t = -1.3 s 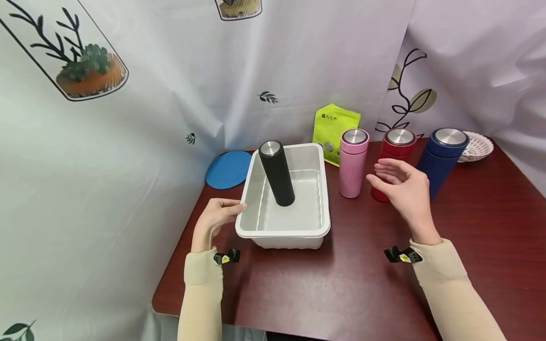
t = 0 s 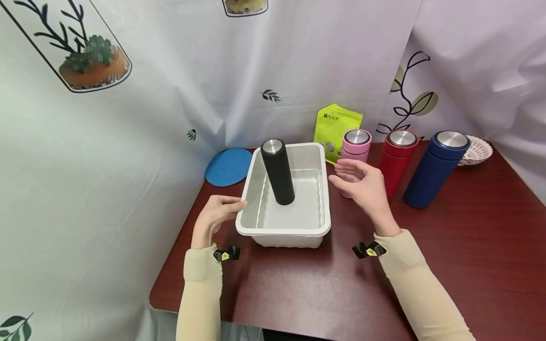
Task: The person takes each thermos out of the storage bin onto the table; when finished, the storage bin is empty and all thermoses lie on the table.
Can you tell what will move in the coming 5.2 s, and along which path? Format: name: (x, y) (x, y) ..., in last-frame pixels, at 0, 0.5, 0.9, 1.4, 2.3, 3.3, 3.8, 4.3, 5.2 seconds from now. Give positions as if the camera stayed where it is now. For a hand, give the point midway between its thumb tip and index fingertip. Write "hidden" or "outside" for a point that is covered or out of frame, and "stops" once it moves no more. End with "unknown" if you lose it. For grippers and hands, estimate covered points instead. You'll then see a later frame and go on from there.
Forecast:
black thermos: (279, 172) (279, 172) (279, 172) (279, 172) (279, 172) (279, 173) (284, 175) (285, 167) (288, 159)
right hand: (333, 170) (313, 169) (299, 175) (291, 172) (285, 163) (275, 166) (277, 168) (280, 160) (284, 153)

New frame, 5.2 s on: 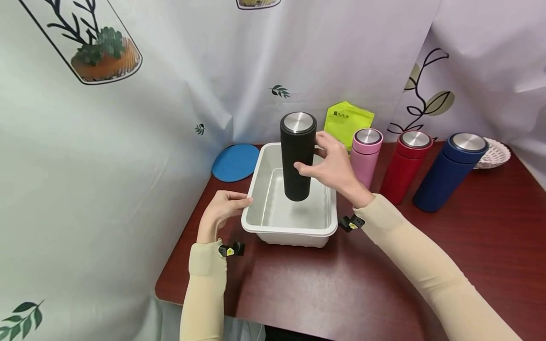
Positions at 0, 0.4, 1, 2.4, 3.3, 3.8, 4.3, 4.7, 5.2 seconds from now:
black thermos: (298, 157) (306, 158) (329, 154) (383, 161) (406, 182) (424, 193) (452, 197) (476, 195) (496, 185)
right hand: (294, 152) (303, 152) (327, 148) (383, 155) (410, 179) (431, 187) (459, 189) (485, 188) (501, 177)

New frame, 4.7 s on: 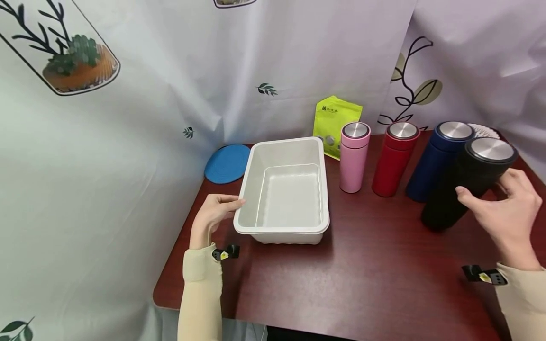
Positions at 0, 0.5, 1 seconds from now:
black thermos: (465, 185) (484, 173) (492, 165)
right hand: (473, 176) (490, 164) (498, 157)

